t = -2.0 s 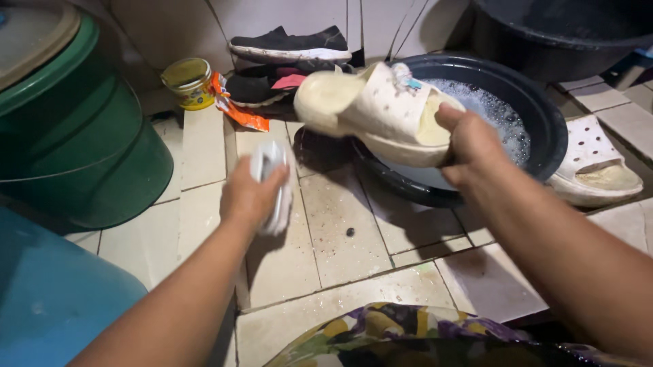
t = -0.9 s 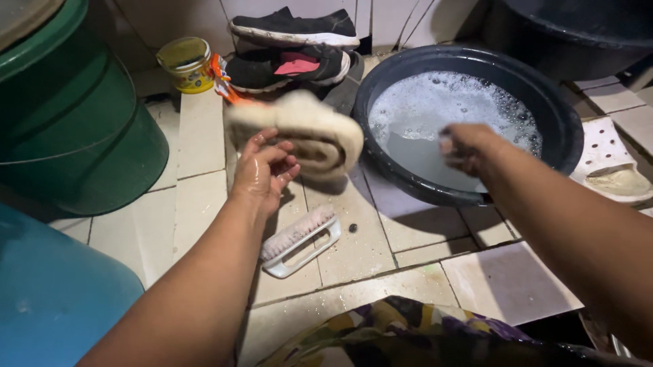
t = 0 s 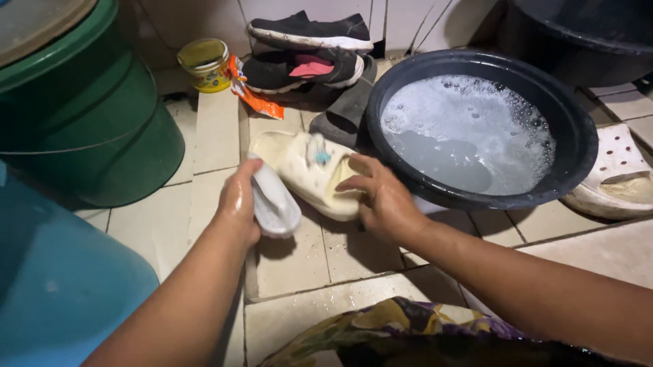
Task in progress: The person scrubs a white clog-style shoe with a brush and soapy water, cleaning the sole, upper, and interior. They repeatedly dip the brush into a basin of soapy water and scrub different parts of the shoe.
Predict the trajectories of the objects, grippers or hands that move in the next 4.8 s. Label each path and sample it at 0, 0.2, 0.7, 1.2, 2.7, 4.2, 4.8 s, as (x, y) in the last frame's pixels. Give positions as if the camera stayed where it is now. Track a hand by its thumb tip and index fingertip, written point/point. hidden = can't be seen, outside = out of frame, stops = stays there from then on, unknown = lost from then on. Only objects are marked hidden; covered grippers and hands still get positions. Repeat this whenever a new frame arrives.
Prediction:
white clog-style slide with teal charm: (309, 171) (313, 180) (316, 153) (336, 140) (342, 194) (334, 202) (372, 177)
white scrub brush with handle: (273, 201) (284, 203) (284, 187) (295, 226) (297, 161) (298, 172) (275, 159)
left hand: (263, 160)/(274, 168) (293, 172)/(287, 182) (268, 157)/(262, 160) (294, 173)/(287, 184) (321, 159)/(295, 142) (319, 166)/(289, 152) (275, 143)/(259, 146)
right hand: (353, 205)/(339, 188) (369, 192)/(381, 171) (346, 163)/(338, 169) (368, 137)/(387, 116) (387, 225)/(378, 199) (356, 196)/(360, 191) (432, 149)/(424, 150)

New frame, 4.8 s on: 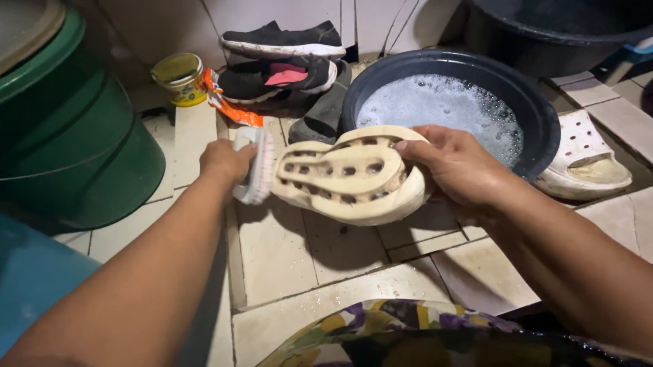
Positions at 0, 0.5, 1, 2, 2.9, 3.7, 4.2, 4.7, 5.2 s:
white clog-style slide with teal charm: (349, 175) (339, 144) (280, 146) (308, 117) (294, 134) (341, 125) (355, 98) (335, 121) (326, 141)
white scrub brush with handle: (255, 165) hidden hidden hidden hidden hidden (314, 177) (275, 157) (322, 187)
left hand: (254, 149)/(239, 154) (258, 126)/(287, 142) (273, 137)/(249, 117) (297, 133)/(284, 112) (287, 74)/(257, 83) (270, 174)/(262, 152) (311, 196)/(306, 166) (286, 135)/(267, 146) (336, 155)/(297, 163)
right hand: (403, 144)/(398, 145) (399, 130)/(380, 131) (439, 120)/(435, 126) (313, 126)/(333, 107) (300, 121)/(304, 121) (403, 118)/(382, 106) (415, 96)/(414, 76) (363, 120)/(380, 87) (339, 166)/(368, 128)

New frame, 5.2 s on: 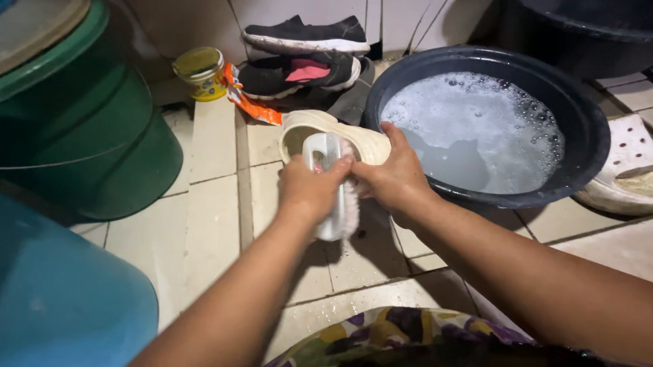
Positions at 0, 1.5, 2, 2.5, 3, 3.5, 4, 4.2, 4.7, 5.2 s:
white clog-style slide with teal charm: (337, 141) (315, 120) (326, 169) (337, 178) (334, 162) (332, 147) (334, 129) (343, 118) (337, 119) (327, 140)
white scrub brush with handle: (332, 186) hidden (262, 170) (262, 170) (268, 176) (271, 179) (266, 133) (310, 122) (302, 139) (262, 163)
left hand: (346, 155)/(307, 161) (283, 94)/(303, 94) (312, 138)/(314, 144) (330, 134)/(314, 130) (279, 129)/(289, 118) (281, 159)/(259, 165) (288, 120)/(247, 111) (328, 130)/(299, 126) (320, 134)/(294, 128) (283, 137)/(261, 142)
right hand: (350, 166)/(380, 128) (372, 163)/(362, 178) (387, 103)/(375, 115) (328, 121)/(338, 86) (338, 93)/(337, 85) (347, 84)/(352, 87) (364, 73)/(368, 79) (354, 86)/(365, 89) (356, 89)/(371, 96) (351, 108)/(364, 107)

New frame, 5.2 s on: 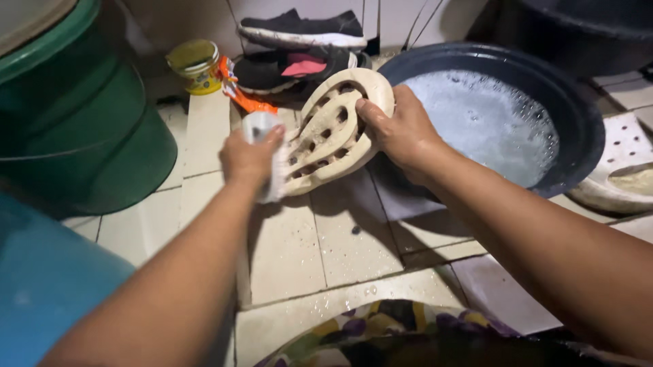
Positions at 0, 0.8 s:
white clog-style slide with teal charm: (333, 133) (332, 201)
left hand: (287, 129)/(265, 133) (281, 143)/(261, 126)
right hand: (358, 100)/(372, 100) (361, 201)/(356, 190)

